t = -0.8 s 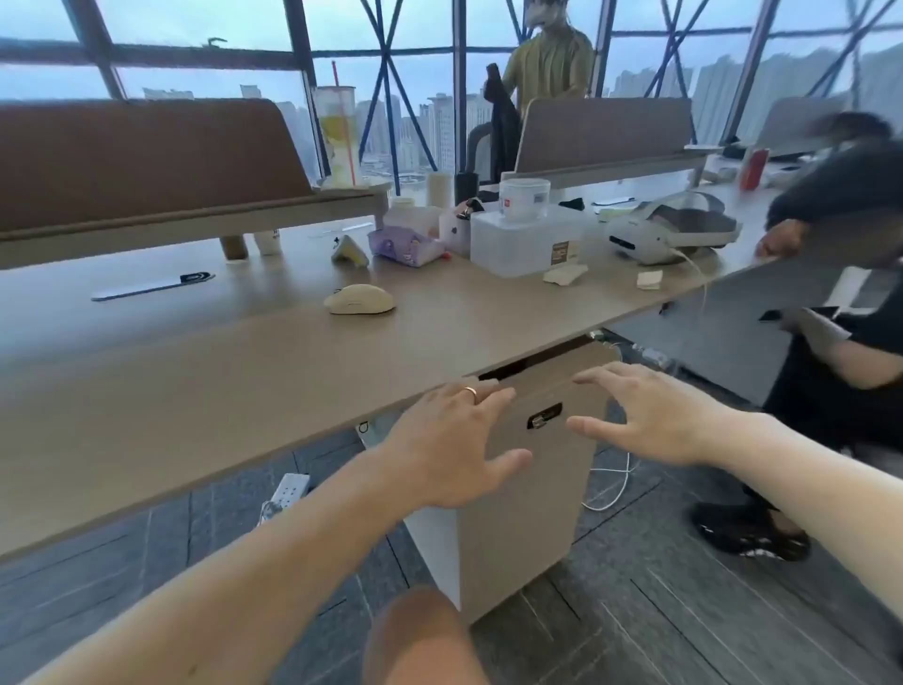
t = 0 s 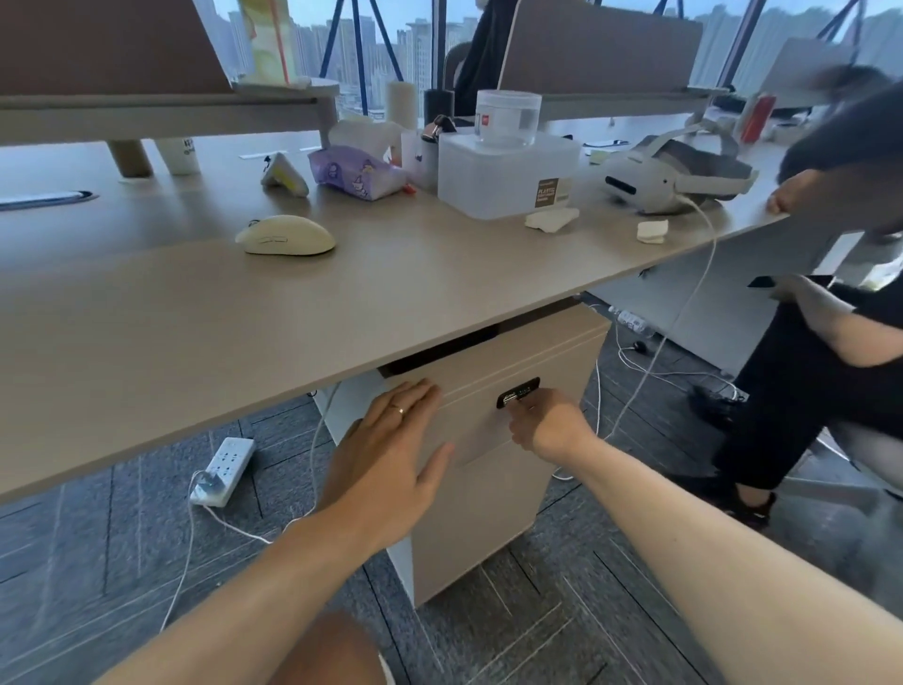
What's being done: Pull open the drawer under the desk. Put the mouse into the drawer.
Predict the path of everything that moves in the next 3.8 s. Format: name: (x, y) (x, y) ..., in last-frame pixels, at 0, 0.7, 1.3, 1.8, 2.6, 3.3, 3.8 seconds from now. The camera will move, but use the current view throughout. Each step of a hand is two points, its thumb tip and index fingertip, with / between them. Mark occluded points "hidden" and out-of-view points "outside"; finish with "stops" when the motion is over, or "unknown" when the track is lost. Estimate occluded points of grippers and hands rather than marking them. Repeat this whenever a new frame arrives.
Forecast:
beige drawer with black lock: (511, 400) (517, 413) (565, 480) (585, 502) (593, 489) (576, 495) (576, 495)
left hand: (449, 437)/(440, 382) (390, 428)/(436, 379) (390, 437)/(441, 385) (395, 432)/(440, 384) (466, 437)/(455, 384) (170, 334)/(151, 299) (170, 323)/(153, 288)
right hand: (513, 416)/(510, 428) (530, 417)/(524, 424) (626, 511)/(619, 526) (670, 557)/(655, 559) (687, 554)/(719, 590) (293, 261)/(324, 236) (261, 256)/(262, 211)

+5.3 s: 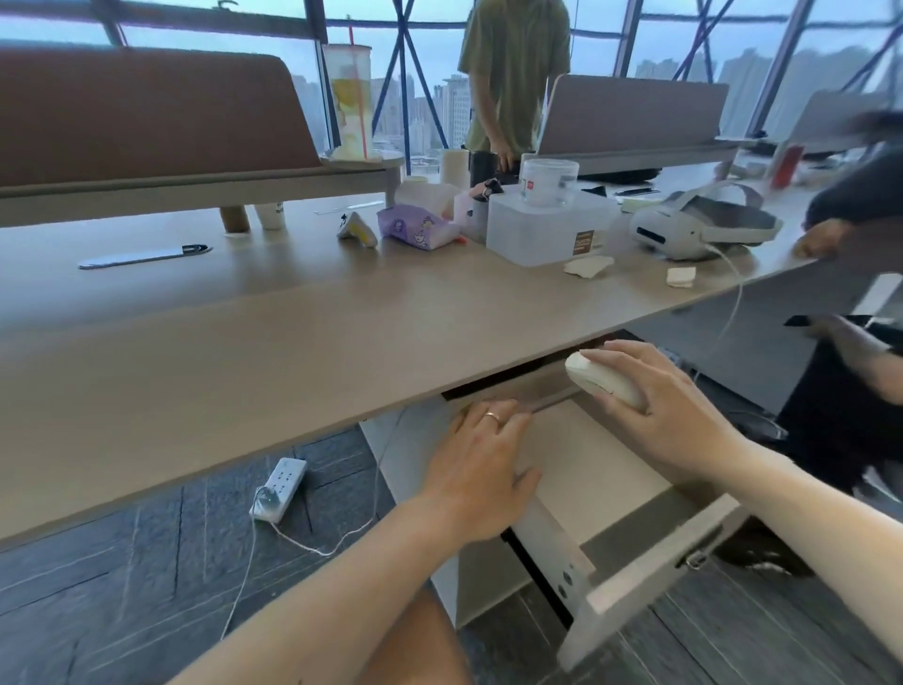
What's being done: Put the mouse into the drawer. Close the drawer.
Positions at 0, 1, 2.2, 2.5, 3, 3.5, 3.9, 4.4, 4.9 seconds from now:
beige drawer with black lock: (618, 520) (618, 520) (618, 520) (635, 524) (604, 494) (572, 459) (543, 432) stops
cream computer mouse: (607, 380) (581, 452) (600, 442) (600, 442) (600, 442) (600, 442) hidden hidden hidden
left hand: (539, 463)/(530, 404) (558, 495)/(522, 436) (562, 495)/(521, 426) (577, 504)/(506, 402) (581, 531)/(512, 402) (523, 484)/(509, 400) (460, 476)/(505, 412) (458, 461)/(506, 413) (457, 463)/(505, 412)
right hand: (599, 398)/(586, 353) (579, 474)/(562, 447) (608, 477)/(600, 427) (673, 503)/(763, 477) (634, 468)/(667, 469) (600, 428)/(596, 428) (556, 412)/(564, 409) (554, 412)/(554, 409) (558, 418)/(576, 407)

